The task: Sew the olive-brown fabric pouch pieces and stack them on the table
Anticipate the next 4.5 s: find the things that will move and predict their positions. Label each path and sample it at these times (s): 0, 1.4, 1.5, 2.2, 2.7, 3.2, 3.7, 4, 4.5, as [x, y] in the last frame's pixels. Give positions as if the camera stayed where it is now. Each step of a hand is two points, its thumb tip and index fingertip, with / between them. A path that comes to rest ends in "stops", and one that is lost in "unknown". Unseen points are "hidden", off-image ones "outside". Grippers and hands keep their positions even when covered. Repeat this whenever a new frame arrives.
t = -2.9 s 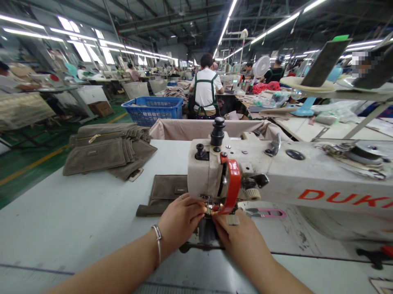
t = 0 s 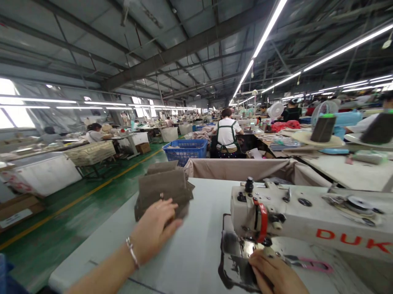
olive-brown fabric pouch: [161, 198] outside outside [199, 249] [211, 257] [211, 253] stops
left hand: [180, 221]/[178, 219] outside outside [228, 232]/[228, 230] [237, 262]/[249, 256] [241, 260]/[251, 254] [240, 259]/[251, 255] [239, 259]/[251, 254] [233, 288]/[248, 277]

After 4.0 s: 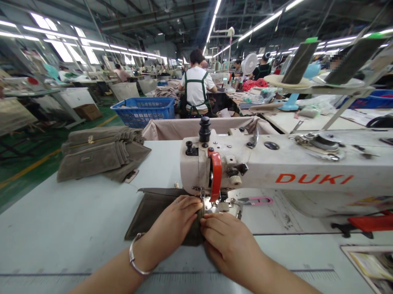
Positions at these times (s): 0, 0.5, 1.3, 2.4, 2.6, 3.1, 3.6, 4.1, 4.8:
olive-brown fabric pouch: [165, 215] [167, 216] [168, 216] [174, 201] [175, 201] [172, 190] [173, 183] [166, 193] [174, 251]
left hand: [196, 214]/[208, 207] [188, 241]/[204, 227] [203, 236]/[211, 225] [201, 225]/[206, 227] [201, 225]/[207, 227] [201, 212]/[204, 214] [199, 199]/[200, 204] [197, 203]/[201, 204] [190, 211]/[201, 207]
right hand: [209, 241]/[198, 240] [227, 210]/[229, 210] [215, 250]/[206, 252] [218, 238]/[208, 235] [218, 239]/[206, 234] [215, 230]/[204, 216] [214, 228]/[205, 213] [214, 228]/[205, 212] [215, 233]/[200, 217]

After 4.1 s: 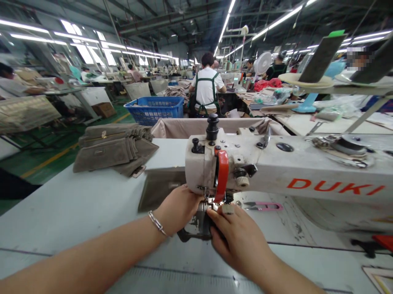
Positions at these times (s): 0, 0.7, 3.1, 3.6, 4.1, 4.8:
olive-brown fabric pouch: [170, 189] [175, 248] [185, 236] [184, 238] [181, 235] [181, 237]
left hand: [201, 202]/[205, 204] [193, 210]/[205, 207] [188, 242]/[206, 230] [193, 232]/[214, 220] [189, 285]/[203, 275] outside/[211, 293]

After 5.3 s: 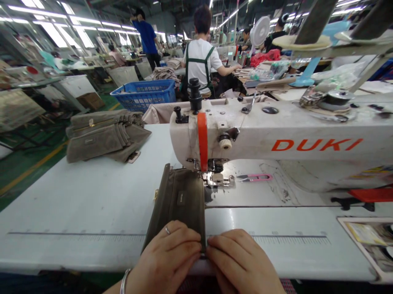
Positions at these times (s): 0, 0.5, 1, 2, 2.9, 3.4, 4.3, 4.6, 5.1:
olive-brown fabric pouch: [178, 209] [179, 196] [180, 179] [179, 161] [169, 205] [169, 207] [171, 188] [171, 184] [171, 168]
left hand: [196, 248]/[206, 251] [195, 234]/[205, 239] [195, 207]/[205, 210] [194, 180]/[201, 184] [199, 231]/[205, 214] [201, 226]/[208, 215] [200, 201]/[205, 197] [200, 195]/[206, 194] [193, 187]/[197, 186]
right hand: [217, 258]/[207, 252] [210, 236]/[203, 233] [215, 216]/[199, 209] [211, 192]/[204, 187] [216, 201]/[203, 200] [217, 204]/[202, 200] [220, 198]/[205, 195] [217, 202]/[202, 193] [219, 185]/[217, 188]

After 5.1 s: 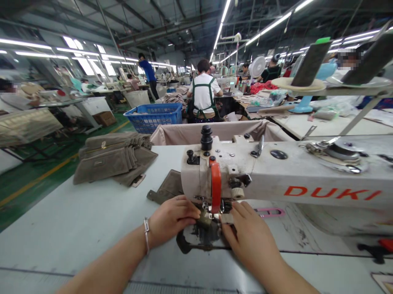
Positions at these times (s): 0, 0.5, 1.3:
olive-brown fabric pouch: [176, 196] [175, 206] [177, 200]
left hand: [198, 219]/[202, 219] [205, 223]/[209, 226] [204, 210]/[209, 215]
right hand: [226, 218]/[224, 222] [217, 229]/[209, 229] [218, 218]/[209, 217]

